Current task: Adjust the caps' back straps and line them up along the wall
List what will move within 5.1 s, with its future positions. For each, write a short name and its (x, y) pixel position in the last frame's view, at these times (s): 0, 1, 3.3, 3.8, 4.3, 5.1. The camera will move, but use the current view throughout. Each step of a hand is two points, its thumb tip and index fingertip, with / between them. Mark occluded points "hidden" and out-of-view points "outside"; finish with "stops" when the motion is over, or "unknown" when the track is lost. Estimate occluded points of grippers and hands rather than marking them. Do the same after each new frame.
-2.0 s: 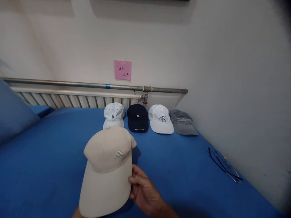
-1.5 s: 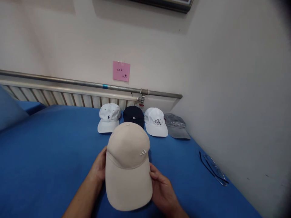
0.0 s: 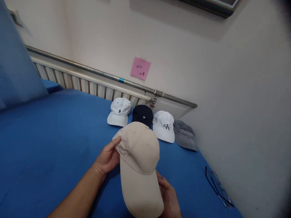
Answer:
beige baseball cap: (139, 166) (136, 162) (95, 104) stops
left hand: (122, 137)/(128, 135) (118, 135)/(128, 135) (82, 110)/(84, 111) unknown

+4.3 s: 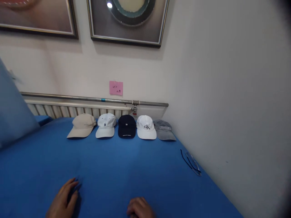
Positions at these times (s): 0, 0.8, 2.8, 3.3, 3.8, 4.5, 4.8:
left hand: (76, 190)/(78, 183) (78, 202)/(83, 193) unknown
right hand: (128, 210)/(125, 215) (155, 195)/(150, 191) (146, 137)/(144, 134) (147, 139)/(144, 136) (150, 153)/(147, 152) (151, 177)/(146, 174) (153, 188)/(148, 182)

